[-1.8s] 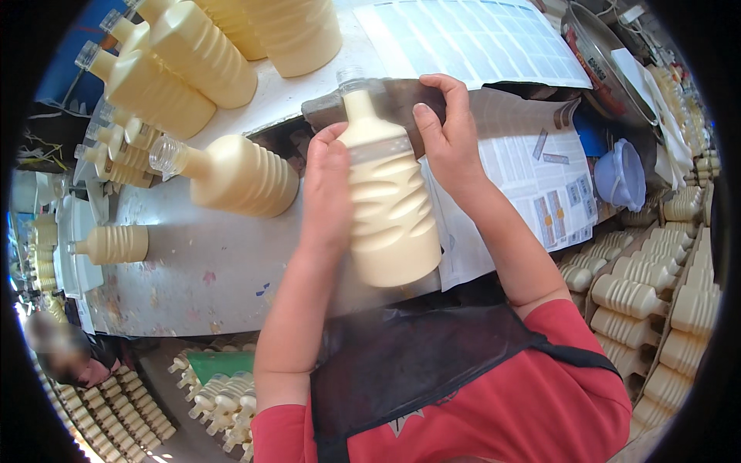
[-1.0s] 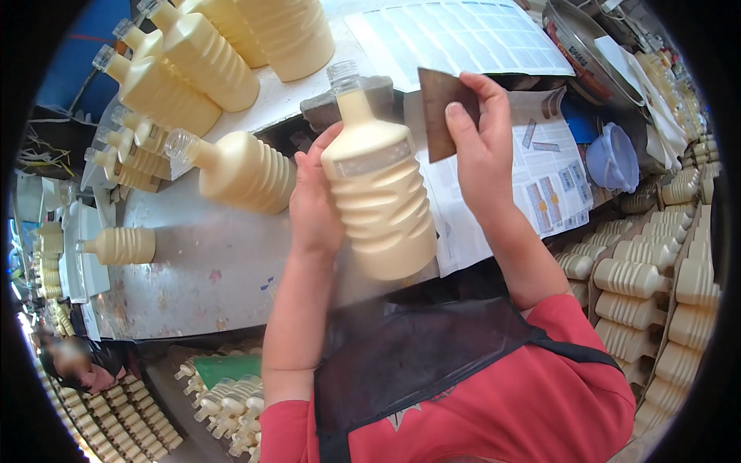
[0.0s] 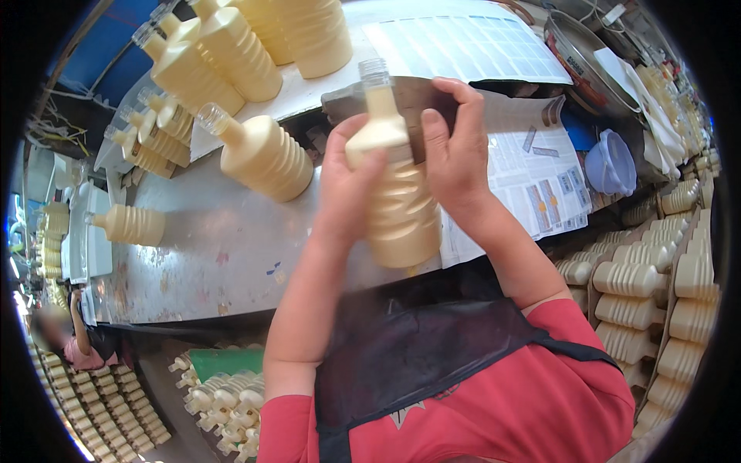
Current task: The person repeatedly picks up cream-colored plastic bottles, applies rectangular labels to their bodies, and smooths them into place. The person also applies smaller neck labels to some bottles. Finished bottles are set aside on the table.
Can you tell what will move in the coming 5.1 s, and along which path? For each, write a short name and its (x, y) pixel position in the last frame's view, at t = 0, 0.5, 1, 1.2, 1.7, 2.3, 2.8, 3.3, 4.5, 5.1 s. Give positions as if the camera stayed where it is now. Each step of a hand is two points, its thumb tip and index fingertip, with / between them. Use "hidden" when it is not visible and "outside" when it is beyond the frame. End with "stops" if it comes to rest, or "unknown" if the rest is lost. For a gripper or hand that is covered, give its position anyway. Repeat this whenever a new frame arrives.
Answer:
cream ribbed bottle: (394, 185) (386, 181) (388, 181) (389, 182) (389, 179) (382, 215) (386, 189) (381, 181) (378, 177) (380, 174)
flat brown scraper: (419, 113) (426, 172) (428, 174) (430, 169) (404, 131) (347, 116) (403, 122) (411, 124) (553, 239) (565, 258)
small barcode label: (582, 199) (582, 199) (582, 199) (582, 199) (582, 199) (582, 199) (582, 199) (582, 199) hidden (572, 221)
left hand: (377, 146)/(366, 118) (367, 134)/(350, 123) (367, 134)/(351, 122) (354, 130)/(353, 121) (340, 133)/(360, 122) (347, 161)/(338, 133) (372, 189)/(338, 143) (365, 182)/(328, 142) (357, 190)/(331, 157) (363, 212)/(332, 178)
right hand: (425, 110)/(436, 77) (398, 122)/(388, 117) (398, 120)/(381, 122) (408, 116)/(389, 122) (414, 140)/(411, 121) (353, 130)/(345, 107) (415, 129)/(418, 102) (420, 132)/(420, 110) (563, 208)/(558, 187) (569, 229)/(569, 223)

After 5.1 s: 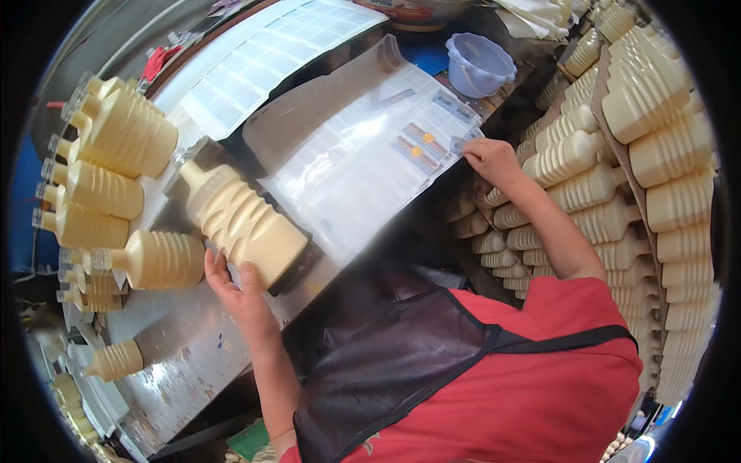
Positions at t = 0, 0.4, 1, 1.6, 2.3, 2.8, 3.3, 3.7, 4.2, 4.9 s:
flat brown scraper: (482, 182) (393, 229) (364, 246) (338, 261) (338, 263) (337, 264) (338, 263) (291, 211) (287, 213) (283, 216)
small barcode label: (461, 145) (301, 245) (215, 303) (234, 284) (237, 288) (234, 285) (233, 284) (239, 282) stops
left hand: (245, 263)/(211, 248) (267, 268)/(227, 251) (263, 258)/(232, 249) (270, 262)/(232, 251) (267, 263)/(230, 249) (273, 261)/(229, 250) (274, 260)/(229, 251) (273, 258)/(228, 251) (249, 268)/(232, 248) (254, 252)/(227, 247)
right hand: (468, 153)/(465, 147) (348, 201)/(351, 201) (312, 265)/(299, 259) (281, 242)/(284, 201) (281, 246)/(280, 203) (281, 247)/(281, 204) (281, 247)/(282, 203) (281, 206)/(272, 196) (288, 279)/(276, 275) (288, 217)/(278, 195)

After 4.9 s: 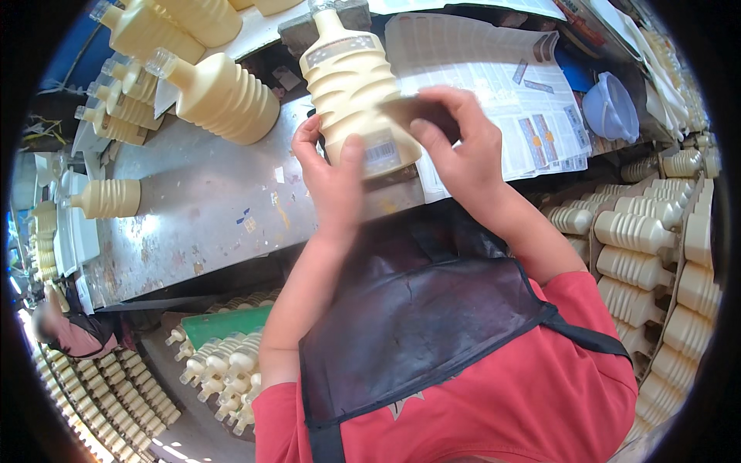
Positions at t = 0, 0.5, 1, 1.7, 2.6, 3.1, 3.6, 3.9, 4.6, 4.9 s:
cream ribbed bottle: (357, 100) (358, 94) (357, 89) (353, 102) (324, 100) (334, 99) (342, 99) (349, 99) (170, 183) (101, 174)
flat brown scraper: (417, 117) (366, 152) (360, 144) (398, 111) (417, 112) (531, 203) (517, 135) (464, 160) (488, 131) (499, 124)
small barcode label: (379, 153) hidden hidden (373, 155) (368, 142) hidden hidden hidden hidden hidden
left hand: (355, 136)/(316, 118) (328, 136)/(320, 121) (345, 146)/(320, 122) (361, 174)/(315, 135) (344, 170)/(308, 140) (360, 166)/(331, 127) (353, 156)/(302, 116) (295, 35)/(310, 33) (99, 161)/(106, 154) (69, 163)/(67, 179)
right hand: (420, 121)/(426, 93) (385, 192)/(372, 177) (380, 149)/(373, 120) (405, 128)/(397, 104) (426, 119)/(420, 95) (537, 158)/(536, 152) (513, 95)/(516, 84) (434, 107)/(422, 102) (455, 84)/(442, 89) (473, 86)/(463, 91)

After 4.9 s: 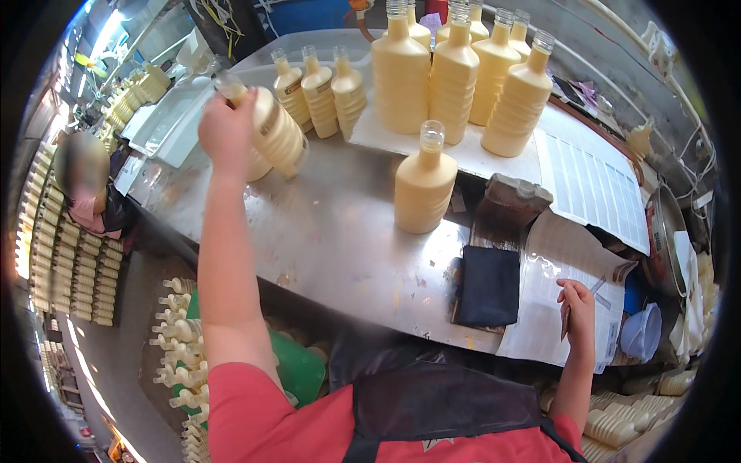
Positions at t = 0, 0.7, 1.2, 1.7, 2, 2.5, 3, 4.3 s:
cream ribbed bottle: (273, 131) (258, 97) (273, 100) stops
cream ribbed bottle: (257, 166) (257, 166) (257, 166) (248, 150) (307, 186) (503, 251) (490, 250) (490, 243)
flat brown scraper: (565, 319) (563, 324) (556, 321) (549, 313) (541, 321) (528, 314) (523, 330) (565, 336)
left hand: (254, 89)/(236, 96) (242, 62)/(226, 70) (252, 63)/(230, 59) (225, 118)/(213, 110) (283, 111)/(269, 88) (533, 190)/(506, 147) (500, 257)/(479, 215) (484, 249)/(470, 212)
right hand: (566, 285)/(557, 284) (563, 290)/(555, 292) (554, 287)/(545, 289) (546, 279)/(537, 280) (538, 276)/(532, 277) (512, 270)/(510, 244) (527, 286)/(531, 274) (584, 307)/(589, 295)

